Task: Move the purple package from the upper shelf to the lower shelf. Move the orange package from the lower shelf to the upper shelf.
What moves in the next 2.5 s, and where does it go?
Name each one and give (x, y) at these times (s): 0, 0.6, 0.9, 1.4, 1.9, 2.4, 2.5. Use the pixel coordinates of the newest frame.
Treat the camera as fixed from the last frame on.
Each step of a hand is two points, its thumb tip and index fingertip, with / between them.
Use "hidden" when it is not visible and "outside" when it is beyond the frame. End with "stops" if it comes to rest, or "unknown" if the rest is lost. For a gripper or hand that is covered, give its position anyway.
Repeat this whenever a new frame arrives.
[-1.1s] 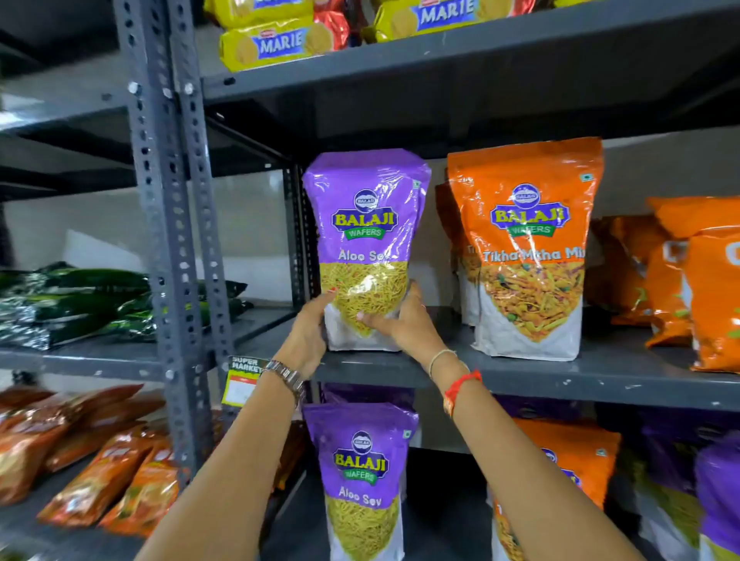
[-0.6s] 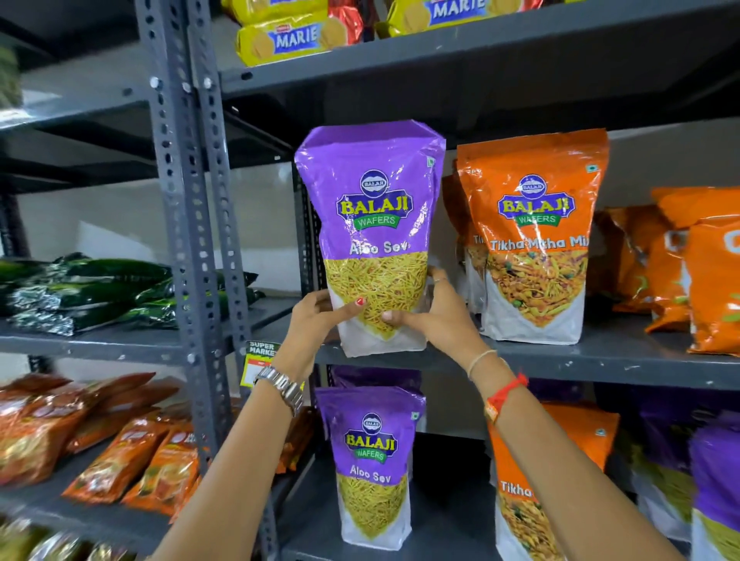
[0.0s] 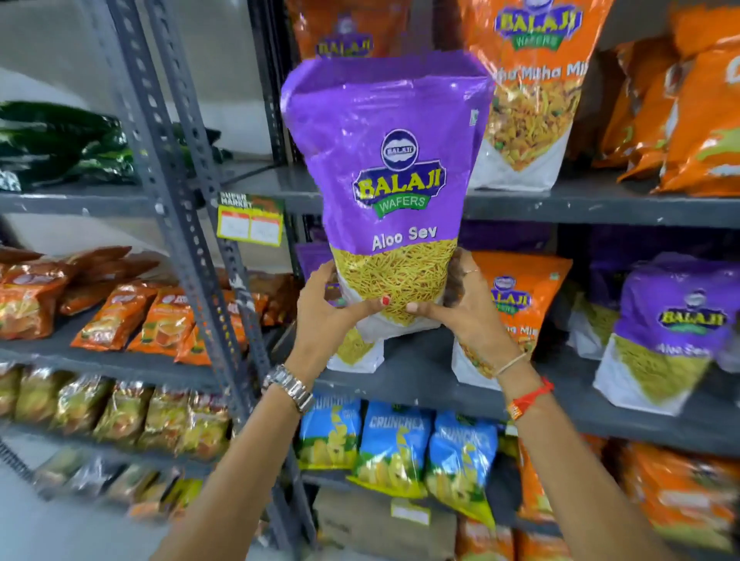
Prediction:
purple Balaji Aloo Sev packet: (391, 197) (416, 320) (404, 311) (400, 305) stops
orange Balaji Tikha Mitha Mix packet: (509, 312) (509, 312) (509, 312) (502, 305) (508, 312) (518, 287) (507, 258)
left hand: (387, 301)/(356, 266) (421, 382)/(386, 366) (421, 368)/(383, 362) (471, 361)/(458, 340) (483, 361)/(465, 344) (477, 348)/(454, 322) (470, 323)/(442, 297)
right hand: (406, 308)/(429, 253) (428, 390)/(437, 347) (429, 369)/(438, 340) (488, 365)/(532, 344) (500, 376)/(526, 356) (506, 368)/(535, 338) (498, 344)/(527, 311)

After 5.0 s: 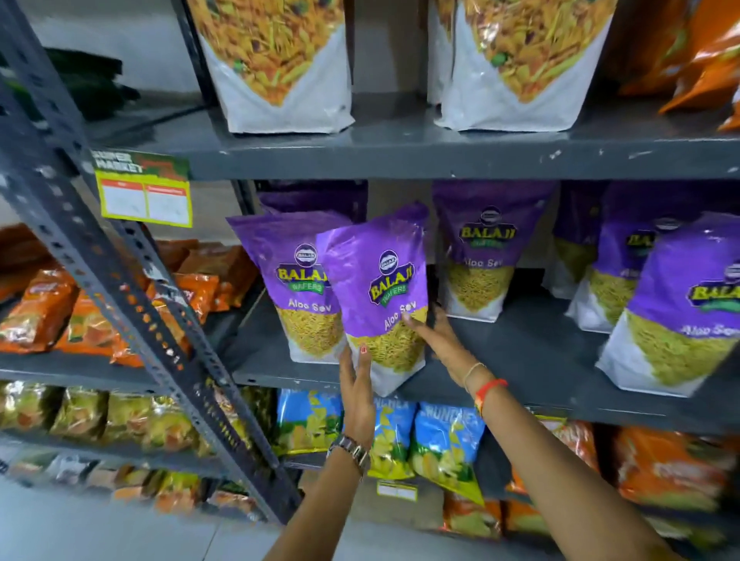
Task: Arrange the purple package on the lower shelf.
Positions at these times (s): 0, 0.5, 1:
purple Balaji Aloo Sev packet: (382, 297) (453, 277) (502, 282)
left hand: (366, 349)/(354, 333) (413, 321)/(414, 310) (457, 318)/(458, 312)
right hand: (398, 315)/(418, 301) (457, 309)/(466, 303) (505, 315)/(514, 322)

